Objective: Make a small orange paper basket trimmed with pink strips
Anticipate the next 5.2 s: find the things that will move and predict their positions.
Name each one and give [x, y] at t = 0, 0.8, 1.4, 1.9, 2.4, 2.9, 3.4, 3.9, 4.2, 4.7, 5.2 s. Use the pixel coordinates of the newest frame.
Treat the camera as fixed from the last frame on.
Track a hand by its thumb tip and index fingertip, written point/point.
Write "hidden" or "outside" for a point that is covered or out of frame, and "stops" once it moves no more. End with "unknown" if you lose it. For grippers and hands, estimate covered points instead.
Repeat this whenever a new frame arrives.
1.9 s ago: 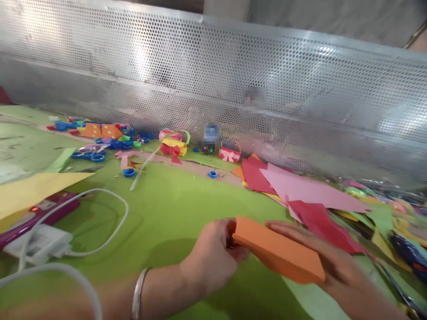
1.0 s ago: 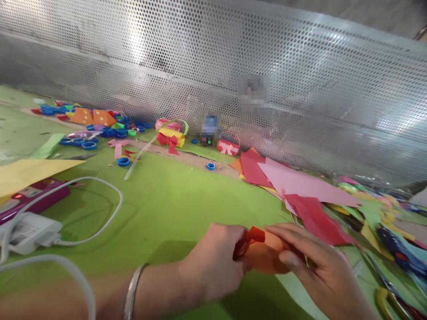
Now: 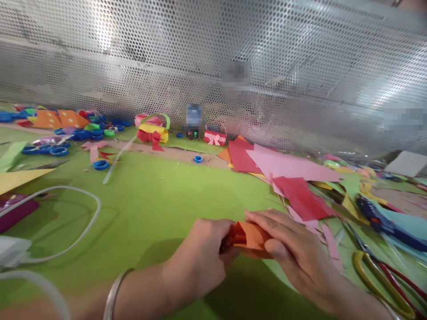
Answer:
folded orange paper basket: [252, 239] [251, 230] [257, 239] [250, 226] [253, 234] [247, 247] [250, 254] [252, 233] [241, 214] stops
left hand: [234, 252]/[233, 254] [236, 242]/[240, 238] [238, 249]/[244, 246] [235, 234]/[240, 228] [230, 242]/[238, 241] [231, 252]/[224, 262] [230, 259]/[235, 269] [235, 244]/[243, 245] [231, 228]/[232, 222] [227, 227]/[229, 215] [214, 225]/[224, 227]
right hand: [263, 246]/[246, 217] [268, 234]/[253, 209] [270, 228]/[260, 227] [273, 209]/[269, 217] [277, 215]/[262, 214] [234, 234]/[237, 240] [243, 220]/[250, 237] [264, 218]/[280, 235] [282, 195]/[275, 208] [252, 226]/[255, 235] [275, 216]/[279, 237]

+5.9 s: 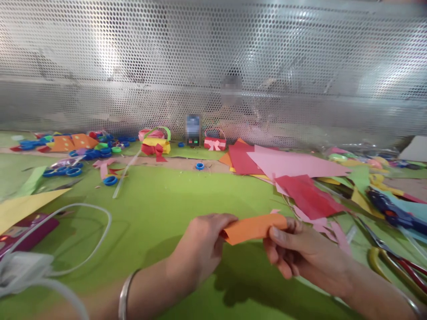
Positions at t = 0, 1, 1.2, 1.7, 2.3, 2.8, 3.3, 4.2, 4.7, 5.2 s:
folded orange paper basket: [254, 228] [234, 210] [236, 225] [240, 234] [246, 218] [246, 226] [251, 226] [254, 230] [243, 223] [203, 187]
left hand: [219, 235]/[239, 224] [230, 232]/[230, 231] [226, 234]/[228, 232] [222, 242]/[230, 238] [232, 210]/[224, 208] [226, 213]/[220, 207] [230, 220]/[227, 218] [236, 231]/[239, 212] [228, 219]/[226, 203] [193, 181]/[192, 176]
right hand: [267, 231]/[268, 247] [276, 211]/[267, 200] [274, 224]/[258, 215] [268, 233]/[263, 247] [267, 225]/[265, 230] [266, 223]/[253, 220] [275, 226]/[253, 217] [275, 228]/[251, 219] [267, 214]/[254, 215] [259, 228]/[251, 231]

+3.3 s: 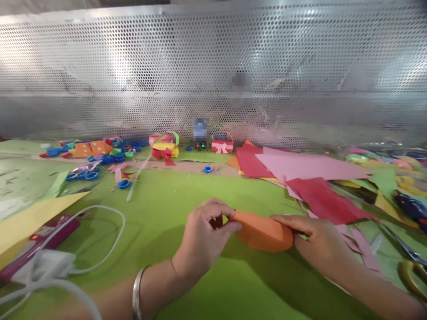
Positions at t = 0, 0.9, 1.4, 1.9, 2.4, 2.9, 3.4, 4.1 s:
folded orange paper basket: [263, 231] [266, 235] [254, 227] [211, 189] [188, 181] [195, 180] [198, 179] [190, 178]
left hand: [240, 224]/[237, 222] [247, 235]/[249, 216] [238, 222]/[235, 206] [202, 184]/[201, 179] [182, 178]/[177, 167] [197, 184]/[187, 171] [201, 188]/[194, 170] [205, 201]/[208, 184]
right hand: [288, 232]/[264, 221] [288, 233]/[263, 223] [280, 219]/[265, 219] [271, 233]/[262, 235] [270, 235]/[260, 238] [277, 224]/[264, 212] [311, 200]/[308, 195] unknown

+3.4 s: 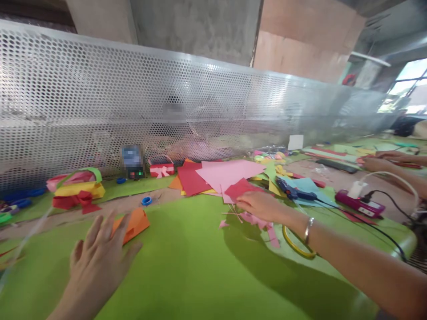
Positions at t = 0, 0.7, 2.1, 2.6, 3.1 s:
folded orange paper basket: [132, 226] [120, 230] [115, 241] stops
large pink paper sheet: [228, 173] [228, 173] [239, 178] [237, 177] [232, 175]
large red paper sheet: [190, 179] [190, 179] [206, 172] [201, 174] [197, 174]
left hand: [136, 237]/[127, 216] [144, 251]/[148, 227] outside/[194, 274] stops

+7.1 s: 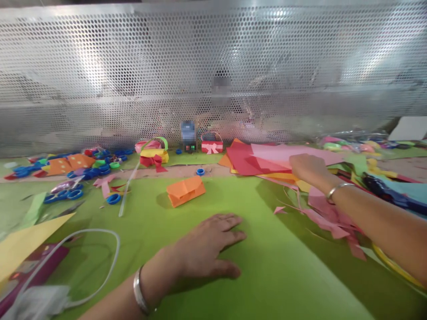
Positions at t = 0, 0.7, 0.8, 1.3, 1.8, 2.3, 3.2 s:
large pink paper sheet: [290, 157] [277, 239] [282, 244] [280, 255] [271, 254] stops
left hand: [243, 285]/[247, 236] [268, 304]/[253, 305] outside outside outside outside outside
right hand: [282, 165]/[282, 161] [359, 298]/[331, 292] [363, 302]/[336, 291] outside/[351, 313] [370, 313]/[359, 314] [370, 313]/[357, 312] [359, 307]/[350, 307]

